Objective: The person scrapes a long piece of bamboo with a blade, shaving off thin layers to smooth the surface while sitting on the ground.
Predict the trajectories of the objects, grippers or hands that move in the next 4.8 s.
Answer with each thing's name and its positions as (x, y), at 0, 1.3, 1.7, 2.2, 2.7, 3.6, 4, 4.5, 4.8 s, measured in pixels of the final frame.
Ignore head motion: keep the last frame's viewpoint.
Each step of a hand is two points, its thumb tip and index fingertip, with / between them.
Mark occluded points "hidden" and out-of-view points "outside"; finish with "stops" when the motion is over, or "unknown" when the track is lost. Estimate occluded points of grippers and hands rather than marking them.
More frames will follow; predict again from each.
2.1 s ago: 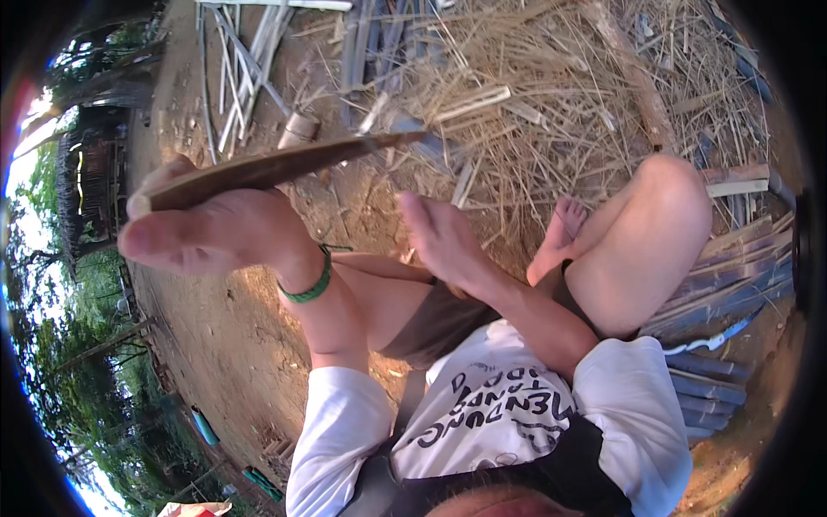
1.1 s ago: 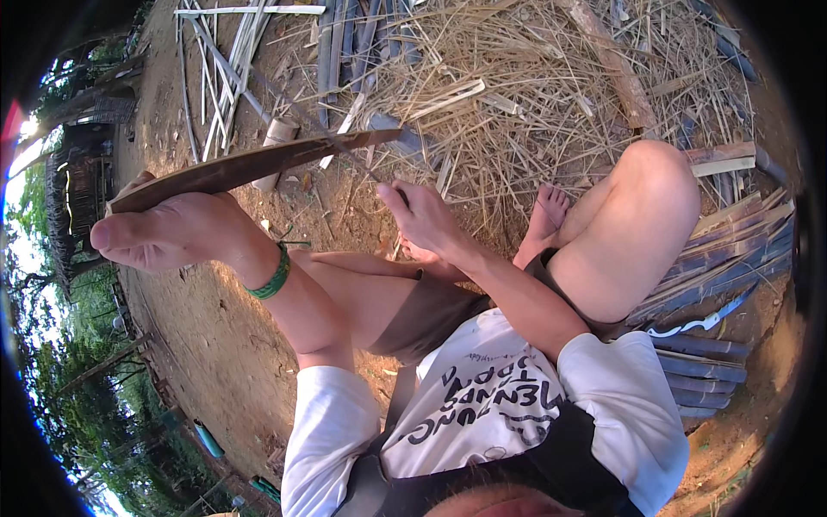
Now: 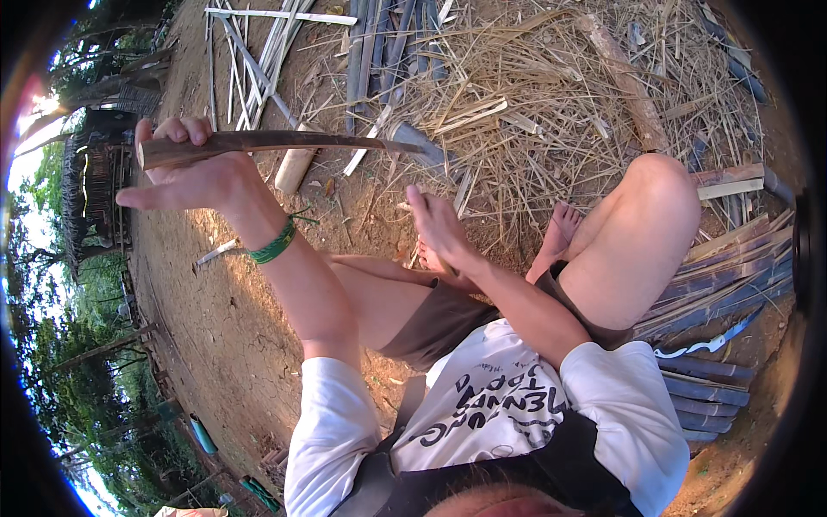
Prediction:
dark brown bamboo slat: (287, 140) (294, 179) (304, 180) (305, 180) (287, 173) (306, 163) stops
machete with wooden handle: (398, 171) (335, 200) (418, 190) (398, 188) (448, 186) (437, 186) (446, 185) (440, 184) (433, 182)
left hand: (120, 192)/(163, 141) (169, 267)/(198, 194) (180, 258)/(203, 195) (173, 283)/(200, 216) (136, 250)/(188, 201) (143, 245)/(194, 200) (140, 236)/(194, 199) (137, 227)/(201, 197) (136, 223)/(198, 194)
right hand: (411, 191)/(415, 221) (354, 231)/(369, 245) (425, 206)/(427, 239) (416, 201)/(421, 234) (457, 207)/(470, 230) (438, 200)/(448, 232) (447, 202)/(455, 236) (442, 196)/(450, 230) (438, 196)/(445, 228)

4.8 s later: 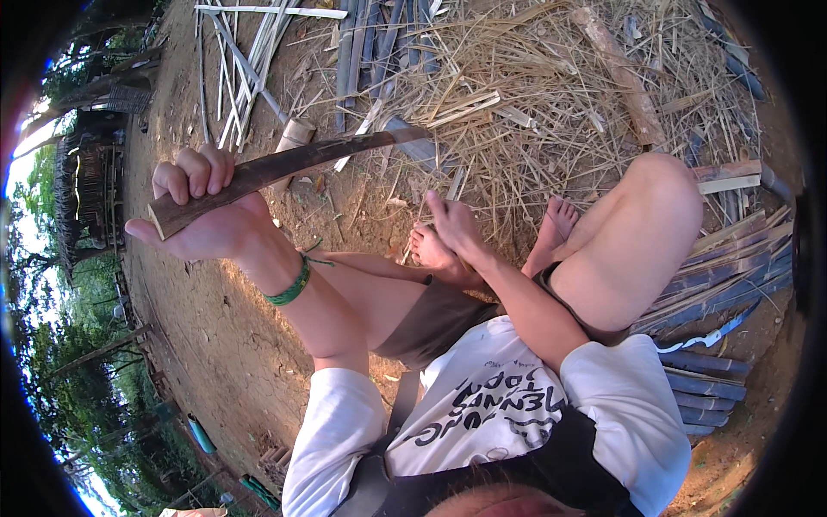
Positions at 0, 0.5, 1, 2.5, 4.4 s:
dark brown bamboo slat: (289, 162) (292, 159) (294, 161) (309, 164) (311, 96)
machete with wooden handle: (424, 178) (435, 178) (442, 178) (423, 173) (441, 45)
left hand: (122, 234)/(182, 202) (121, 231)/(184, 199) (122, 227)/(187, 201) (123, 233)/(195, 220) (76, 113)/(155, 55)
right hand: (429, 193)/(437, 225) (438, 194)/(445, 224) (441, 190)/(451, 224) (433, 185)/(441, 218) (391, 149)/(414, 148)

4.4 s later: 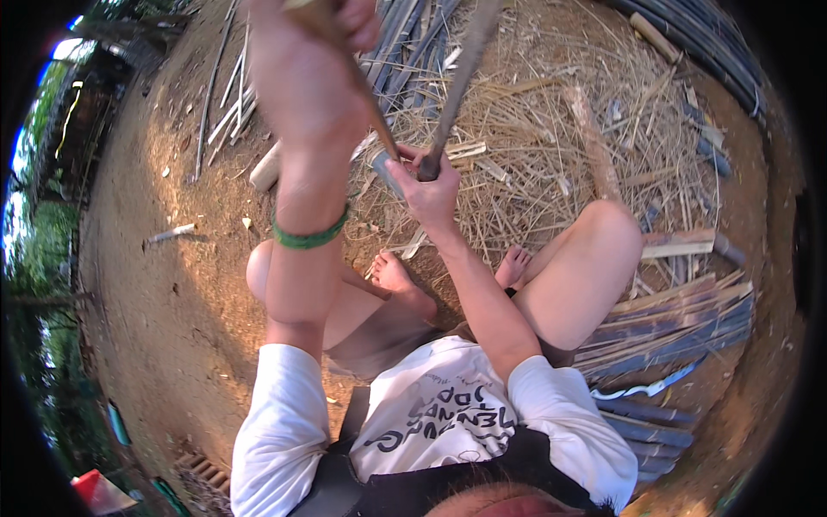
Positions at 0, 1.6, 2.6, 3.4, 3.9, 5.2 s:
dark brown bamboo slat: (364, 90) (304, 155) (321, 151) (314, 145) (303, 146) (307, 141)
machete with wooden handle: (457, 90) (442, 124) (393, 209) (405, 207) (415, 214) (416, 215)
left hand: outside (137, 162)/(165, 99) (193, 138)/(243, 103) (179, 126)/(230, 94) (176, 118)/(217, 95) (181, 104)/(218, 91)
right hand: (393, 164)/(411, 169) (426, 170)/(428, 176) (397, 226)/(399, 262) (408, 221)/(409, 254) (418, 233)/(425, 259) (417, 225)/(421, 257)

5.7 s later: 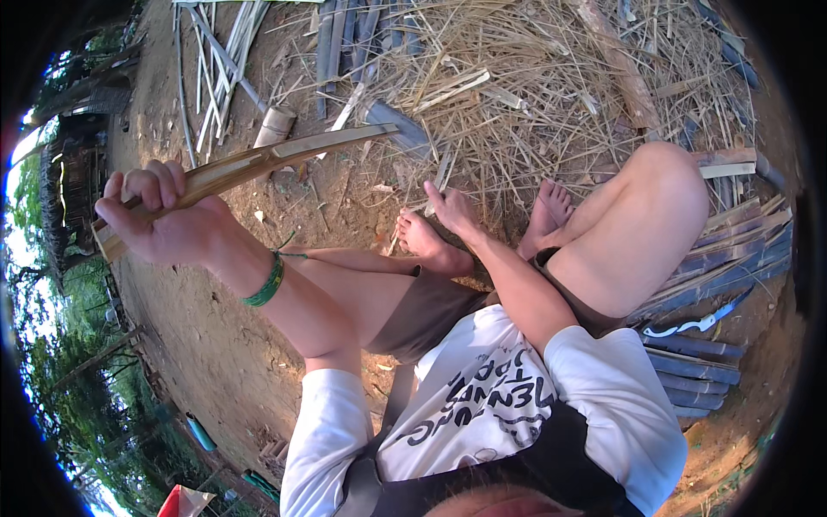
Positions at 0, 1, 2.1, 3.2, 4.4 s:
dark brown bamboo slat: (251, 164) (240, 147) (261, 133) (269, 122) (272, 130)
machete with wooden handle: (419, 168) (399, 158) (282, 140) (436, 154) (425, 143)
left hand: (95, 217)/(126, 176) (85, 182)/(123, 133) (95, 245)/(130, 137) (86, 231)/(125, 130) (110, 229)/(154, 129)
right hand: (426, 184)/(444, 212) (410, 175)/(421, 205) (345, 194)/(373, 228) (446, 175)/(457, 206) (429, 165)/(441, 195)

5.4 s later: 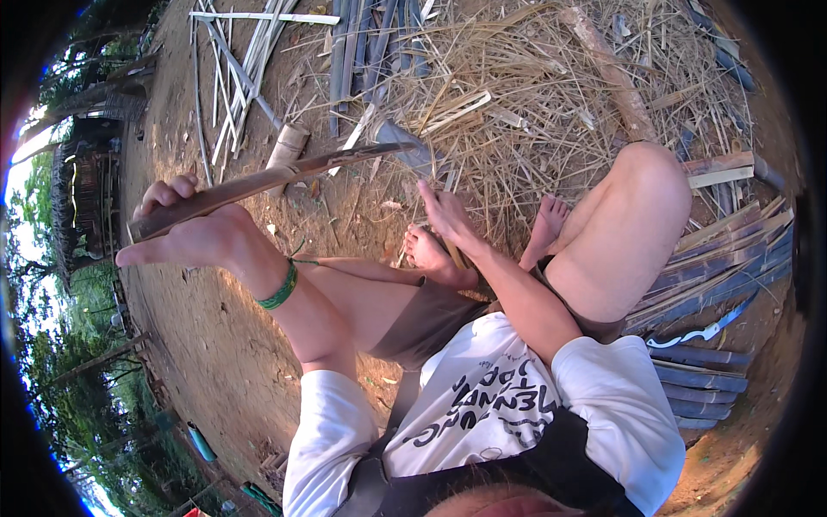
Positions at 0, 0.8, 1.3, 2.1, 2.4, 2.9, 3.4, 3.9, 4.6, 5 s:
dark brown bamboo slat: (271, 177) (295, 150) (300, 155) (291, 153) (278, 147) (289, 129) (284, 129) (267, 148) stops
machete with wooden handle: (413, 168) (409, 176) (397, 184) (438, 174) (398, 175) (431, 181) (325, 160) (302, 182) (318, 175) (344, 163)
left hand: (123, 280)/(155, 202) (124, 265)/(159, 201) (123, 264)/(160, 209) (118, 213)/(160, 187) (123, 167)/(161, 160) (123, 178)/(181, 163) (122, 160)/(159, 159) (121, 185)/(157, 178) (124, 191)/(165, 185) (122, 185)/(165, 185)
right hand: (421, 184)/(434, 218) (417, 188)/(431, 222) (408, 199)/(426, 229) (449, 195)/(463, 221) (413, 194)/(429, 229) (436, 193)/(446, 229) (376, 213)/(389, 236) (351, 228)/(370, 241) (370, 217)/(392, 238) (387, 201)/(403, 232)

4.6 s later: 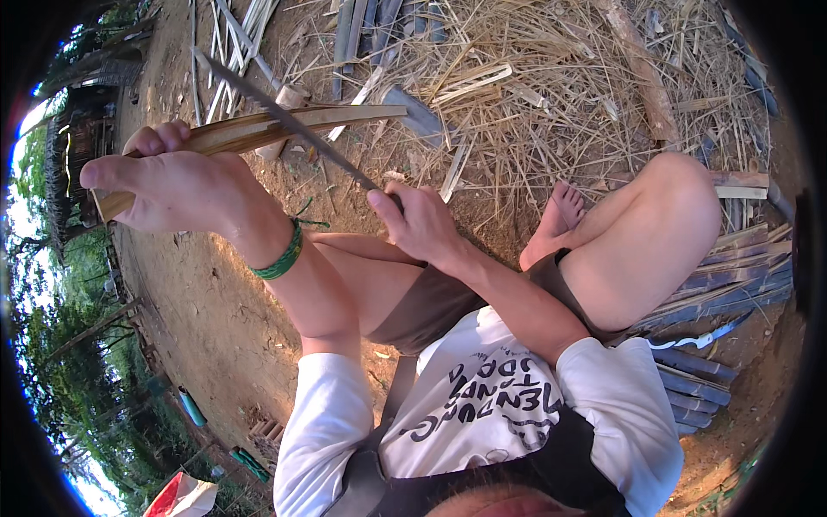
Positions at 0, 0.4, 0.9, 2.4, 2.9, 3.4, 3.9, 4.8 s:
dark brown bamboo slat: (256, 129) (258, 126) (254, 128) hidden (747, 329) (741, 318) stops
machete with wooden handle: (317, 142) (345, 129) (438, 142) (445, 146) stops
pale bamboo slat: (738, 193) (738, 193) (738, 193) (738, 193) (738, 193) (738, 193) (738, 193) (719, 219)
left hand: (84, 183)/(133, 167) (81, 177)/(134, 168) (86, 185)/(126, 166) (224, 53)/(234, 46) (313, 69)/(310, 70) (320, 81)/(319, 80) (311, 100)/(309, 103) (317, 103)/(315, 106)
right hand: (373, 194)/(396, 216) (392, 175)/(407, 208) (448, 172)/(463, 187) (711, 150)/(704, 160) (651, 285)/(651, 294) (650, 278)/(667, 288) (630, 195)/(635, 202) (669, 200)/(669, 203)

